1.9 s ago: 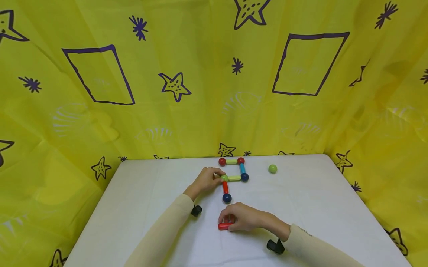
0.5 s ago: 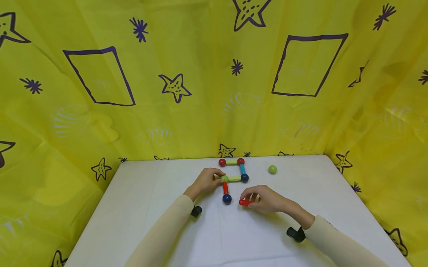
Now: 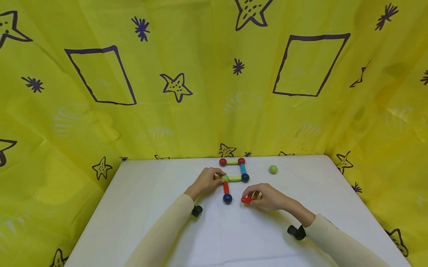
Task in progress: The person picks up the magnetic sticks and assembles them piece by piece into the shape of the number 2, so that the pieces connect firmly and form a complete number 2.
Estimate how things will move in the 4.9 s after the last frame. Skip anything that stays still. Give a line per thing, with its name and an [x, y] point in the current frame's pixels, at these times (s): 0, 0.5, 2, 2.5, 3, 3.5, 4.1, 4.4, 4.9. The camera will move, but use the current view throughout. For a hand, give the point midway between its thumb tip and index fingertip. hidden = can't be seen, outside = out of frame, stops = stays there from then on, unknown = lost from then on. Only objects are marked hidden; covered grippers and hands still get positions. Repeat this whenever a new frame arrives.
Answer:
red magnetic stick: [248, 200] [244, 197] [238, 198] stops
right hand: [250, 202] [246, 199] [241, 199] [241, 199] [244, 192] [258, 181] [273, 169] stops

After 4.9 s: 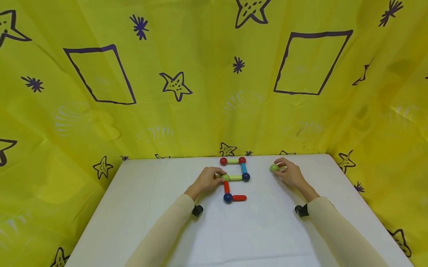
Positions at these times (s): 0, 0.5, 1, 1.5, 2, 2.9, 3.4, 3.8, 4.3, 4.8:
light green magnetic ball: [274, 168] [274, 169] [274, 169] [274, 172] [270, 178] [255, 190] [253, 195] stops
left hand: [229, 178] [229, 178] [229, 178] [229, 178] [229, 178] [229, 178] [229, 178] [229, 178] [230, 177] [238, 180]
right hand: [278, 168] [277, 169] [277, 169] [277, 172] [273, 179] [258, 191] [256, 196] stops

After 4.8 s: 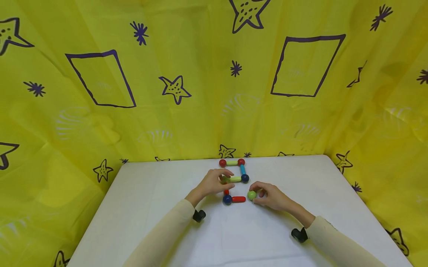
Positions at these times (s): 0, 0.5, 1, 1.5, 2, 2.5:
left hand: [237, 182] [246, 195] [245, 200] stops

